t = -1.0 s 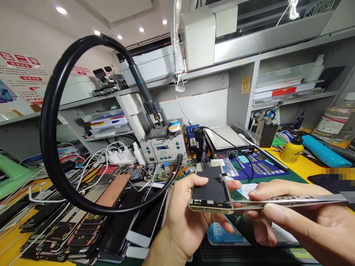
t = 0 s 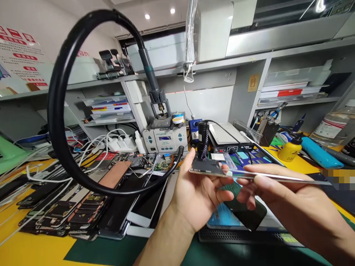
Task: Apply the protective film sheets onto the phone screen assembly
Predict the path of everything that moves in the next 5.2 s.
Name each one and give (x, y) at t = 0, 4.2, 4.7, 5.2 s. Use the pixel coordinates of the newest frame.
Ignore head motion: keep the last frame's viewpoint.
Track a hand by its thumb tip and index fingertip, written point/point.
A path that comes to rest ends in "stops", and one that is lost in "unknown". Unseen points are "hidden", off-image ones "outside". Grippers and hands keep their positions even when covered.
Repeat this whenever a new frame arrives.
phone screen assembly: (208, 167) (176, 175) (185, 170) (199, 169)
metal tweezers: (277, 178) hidden hidden (314, 210)
left hand: (193, 154)/(225, 162) (197, 162)/(171, 141) (197, 158)/(185, 140) (200, 159)/(216, 146)

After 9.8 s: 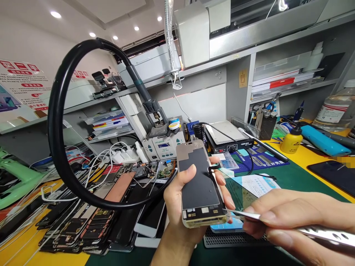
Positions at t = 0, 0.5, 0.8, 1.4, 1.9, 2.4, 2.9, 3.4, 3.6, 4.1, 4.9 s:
phone screen assembly: (198, 182) (191, 184) (188, 184) (197, 183) (195, 182) (185, 186) (183, 190) (192, 186) (194, 185) (198, 184) (209, 185)
metal tweezers: hidden hidden hidden (287, 197) (284, 195) (286, 193) (291, 199) (299, 204) (299, 208) (298, 211) (296, 216)
left hand: (190, 164)/(215, 159) (188, 169)/(210, 158) (190, 171)/(207, 158) (190, 159)/(210, 156) (189, 159)/(208, 156) (189, 172)/(193, 154) (187, 176)/(185, 151) (185, 165)/(200, 154) (186, 164)/(206, 156) (190, 163)/(212, 158) (203, 167)/(229, 176)

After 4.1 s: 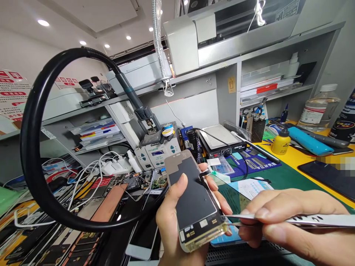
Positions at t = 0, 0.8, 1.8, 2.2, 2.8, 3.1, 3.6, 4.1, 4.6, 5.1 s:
phone screen assembly: (193, 197) (205, 195) (206, 192) (206, 193) (206, 193) (206, 194) (202, 192) (195, 196) (199, 195) (200, 195)
metal tweezers: (296, 221) (295, 228) (324, 223) (319, 223) (303, 226) (302, 226) (297, 228) (292, 230) (299, 230) (299, 229)
left hand: (184, 173)/(206, 167) (198, 176)/(225, 184) (204, 176)/(227, 176) (203, 175)/(227, 176) (201, 176)/(228, 178) (201, 176)/(226, 177) (193, 174)/(223, 173) (187, 179)/(214, 169) (190, 177)/(216, 171) (190, 175)/(217, 173)

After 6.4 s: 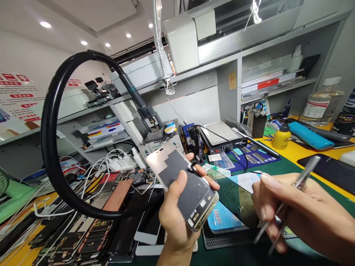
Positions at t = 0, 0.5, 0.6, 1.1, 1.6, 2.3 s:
phone screen assembly: (182, 183) (185, 191) (187, 192) (195, 187) (200, 177) (207, 169)
metal tweezers: (287, 201) (262, 222) (261, 222) (262, 221) (262, 216) (269, 210)
left hand: (183, 170)/(190, 155) (201, 186)/(190, 159) (203, 188)/(195, 161) (203, 181)/(206, 161) (186, 181)/(205, 153) (202, 179)/(215, 157)
right hand: (258, 181)/(264, 220) (225, 207)/(238, 223) (227, 208)/(242, 224) (231, 212)/(258, 245) (235, 199)/(256, 230) (240, 187)/(257, 217)

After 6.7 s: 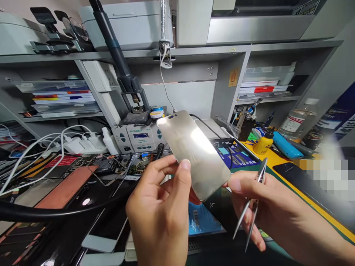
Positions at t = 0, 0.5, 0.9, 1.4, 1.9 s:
phone screen assembly: (193, 154) (196, 155) (197, 148) stops
right hand: (229, 181)/(236, 205) (229, 188)/(241, 213) (222, 195)/(237, 209) (219, 193)/(237, 214) (221, 193)/(234, 207)

